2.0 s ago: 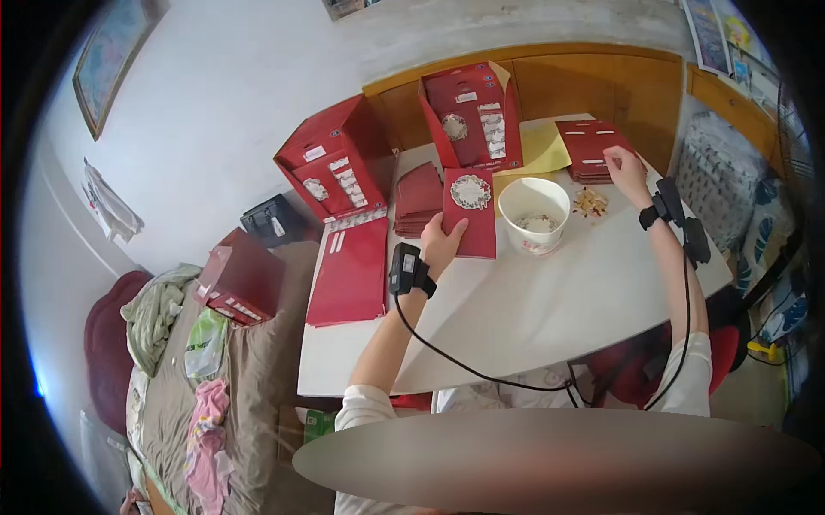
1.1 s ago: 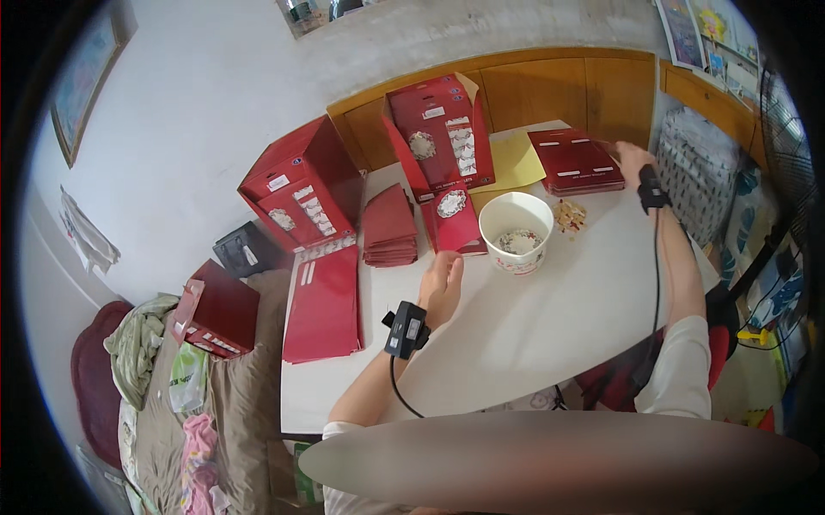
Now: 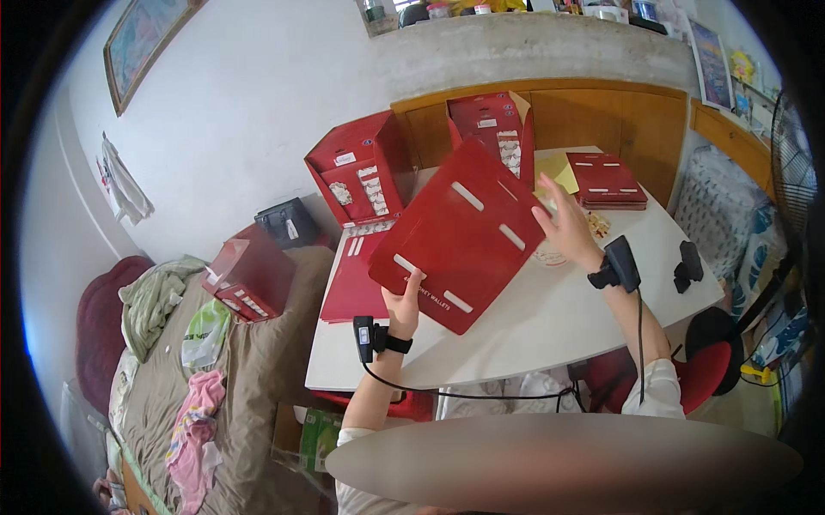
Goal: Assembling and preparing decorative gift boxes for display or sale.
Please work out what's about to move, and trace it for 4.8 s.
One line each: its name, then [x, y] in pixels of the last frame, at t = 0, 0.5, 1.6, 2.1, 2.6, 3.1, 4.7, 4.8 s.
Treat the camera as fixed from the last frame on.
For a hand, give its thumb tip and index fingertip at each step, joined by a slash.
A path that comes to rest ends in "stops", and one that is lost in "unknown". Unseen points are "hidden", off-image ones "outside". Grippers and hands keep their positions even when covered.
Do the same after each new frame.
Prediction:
flat red cardboard display box with white tape strips: [458, 237] [482, 269] [480, 277] [481, 276] [480, 277] [482, 278] [463, 278] [473, 280]
left hand: [417, 272]/[407, 263] [424, 268]/[413, 261] [428, 273]/[416, 264] [427, 271]/[416, 262] [424, 272]/[414, 262] [426, 273]/[416, 264] [405, 268]/[387, 257] [413, 268]/[394, 255]
right hand: [540, 205]/[543, 183] [544, 240]/[539, 222] [545, 256]/[544, 235] [548, 252]/[542, 238] [552, 252]/[542, 249] [553, 255]/[542, 249] [556, 287]/[556, 289] [555, 291]/[553, 293]

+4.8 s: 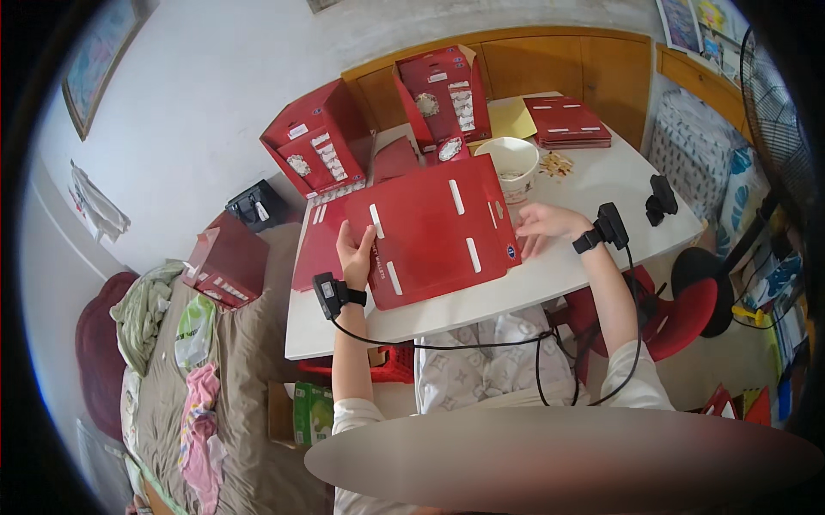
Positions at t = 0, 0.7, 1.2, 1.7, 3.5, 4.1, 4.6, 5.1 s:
flat red cardboard display box with white tape strips: [434, 230] [465, 280] [463, 277] [464, 266] [489, 253] [488, 253] stops
white paper tub: [512, 169] [512, 169] [488, 162] [503, 142] stops
left hand: [371, 225]/[353, 216] [416, 249]/[411, 239] [411, 251]/[398, 236] [427, 261]/[415, 234] [482, 260]/[461, 219] [480, 260]/[460, 217] [478, 258]/[460, 213] [479, 263]/[466, 235]
right hand: [518, 231]/[517, 234] [557, 166]/[553, 170] [524, 155]/[527, 153] [516, 159]/[526, 150] [503, 195]/[503, 200] [501, 195]/[499, 200] [492, 222]/[488, 212] [496, 246]/[482, 229]

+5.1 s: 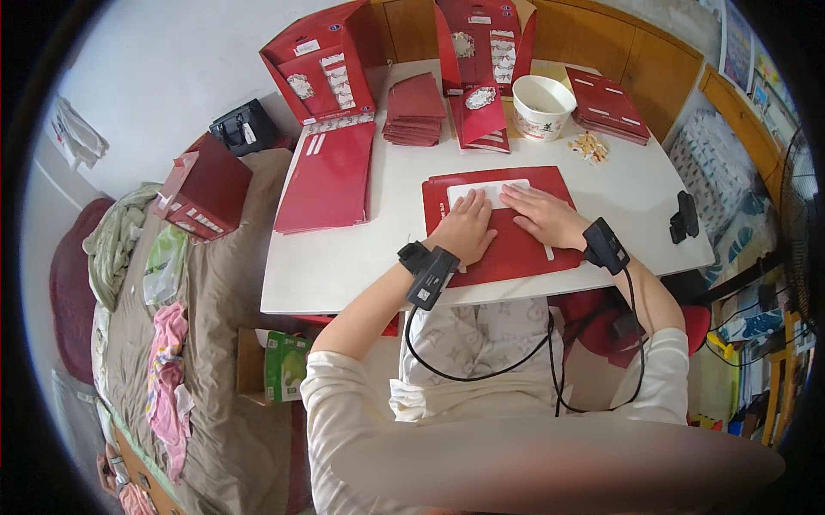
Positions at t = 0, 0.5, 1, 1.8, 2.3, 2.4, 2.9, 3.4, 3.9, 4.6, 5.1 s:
flat red cardboard display box with white tape strips: [500, 224] [501, 227] [501, 226] [502, 231] [500, 230] [499, 229] [501, 230] [502, 229] [507, 255] [492, 235] [495, 229]
left hand: [494, 233]/[486, 199] [507, 239]/[488, 193] [507, 241]/[491, 203] [498, 242]/[473, 205] [496, 240]/[454, 209] [493, 239]/[451, 202] [504, 249]/[489, 203] [510, 262]/[492, 223] [493, 251]/[484, 225] [513, 248]/[469, 192] [504, 259]/[491, 179]
right hand: [517, 219]/[506, 197] [516, 202]/[512, 196] [518, 206]/[515, 199] [525, 230]/[513, 203] [524, 224]/[529, 199] [523, 221]/[530, 196] [519, 229]/[514, 206] [523, 255]/[519, 224] [532, 214]/[532, 188] [534, 266]/[524, 253] [538, 175]/[537, 172]

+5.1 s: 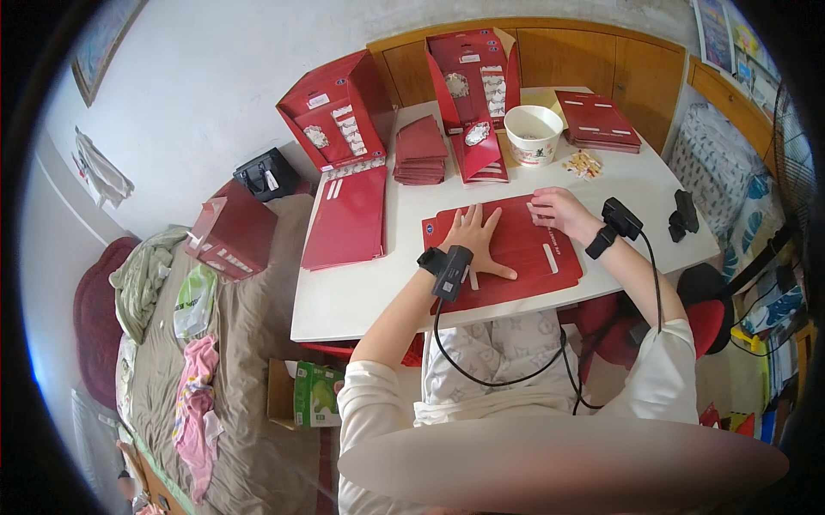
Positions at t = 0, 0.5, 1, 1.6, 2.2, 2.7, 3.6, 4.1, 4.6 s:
left hand: [511, 279]/[493, 206] [509, 278]/[500, 214] [510, 278]/[497, 225] [511, 278]/[485, 221] [510, 281]/[490, 215] [511, 280]/[498, 231] [510, 280]/[495, 229] [511, 278]/[482, 231] [512, 280]/[496, 221]
right hand: [535, 198]/[535, 195] [525, 211]/[522, 201] [528, 235]/[522, 217] [523, 238]/[519, 220] [516, 225]/[513, 217] [522, 238]/[514, 225] [522, 247]/[513, 225] [535, 246]/[534, 219] [530, 235]/[528, 227]

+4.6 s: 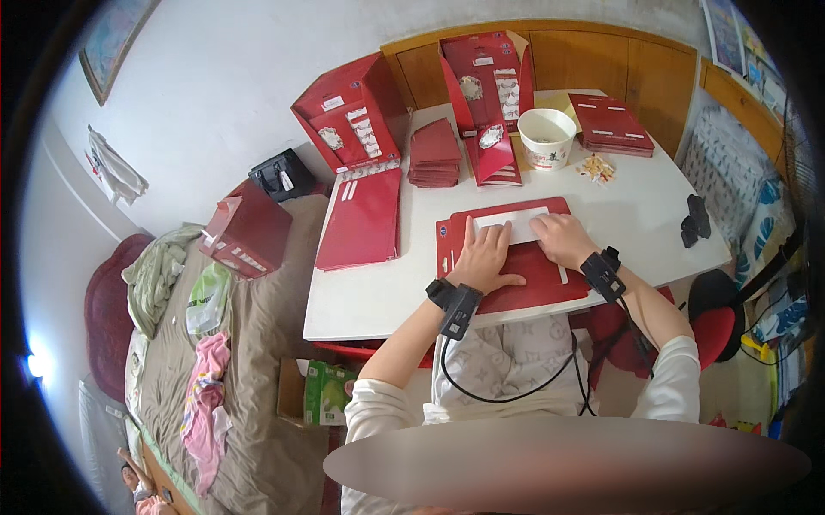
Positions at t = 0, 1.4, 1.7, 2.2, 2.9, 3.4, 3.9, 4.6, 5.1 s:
flat red cardboard display box with white tape strips: [512, 256] [512, 257] [513, 257] [519, 251] [492, 185] [505, 217] [511, 228] [502, 213] [494, 211]
left hand: [523, 283]/[508, 224] [483, 269]/[458, 244] [478, 245]/[459, 226] [470, 244]/[466, 228] [448, 223]/[434, 202] [420, 214]/[431, 218] [455, 238]/[471, 238] [450, 249]/[457, 253] [439, 248]/[438, 246]
right hand: [542, 239]/[540, 231] [535, 221]/[535, 206] [527, 246]/[522, 223] [527, 260]/[517, 226] [569, 186]/[582, 156] [577, 208]/[581, 203] [585, 228]/[578, 223] [578, 230]/[566, 215] [572, 229]/[563, 212]

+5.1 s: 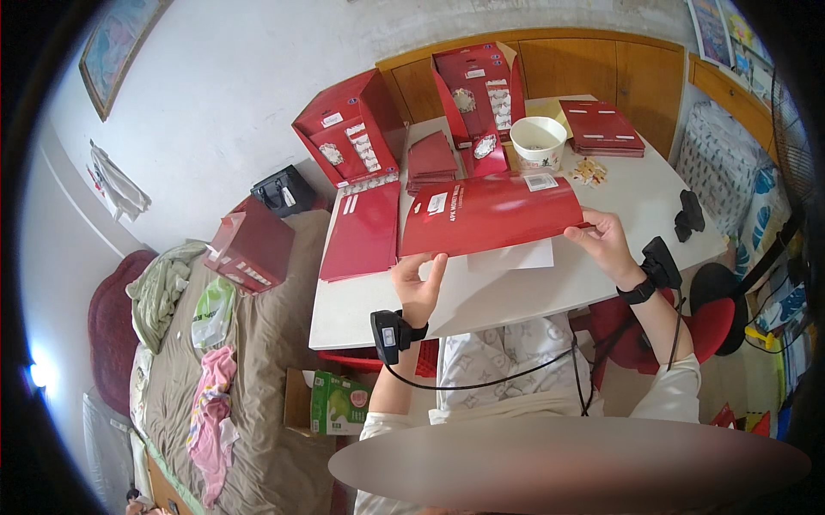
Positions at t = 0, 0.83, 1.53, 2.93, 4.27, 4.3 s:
flat red cardboard display box with white tape strips: [491, 218] [491, 236] [492, 247] [479, 239] [490, 256] [492, 255]
left hand: [440, 255]/[439, 253] [530, 269]/[526, 222] [532, 283]/[536, 262] [517, 264]/[520, 235] [479, 289]/[478, 275] [477, 288]/[475, 274]
right hand: [566, 231]/[557, 215] [545, 260]/[547, 252] [545, 246]/[558, 232] [534, 259]/[539, 248] [562, 271]/[564, 268] [565, 269]/[566, 265]

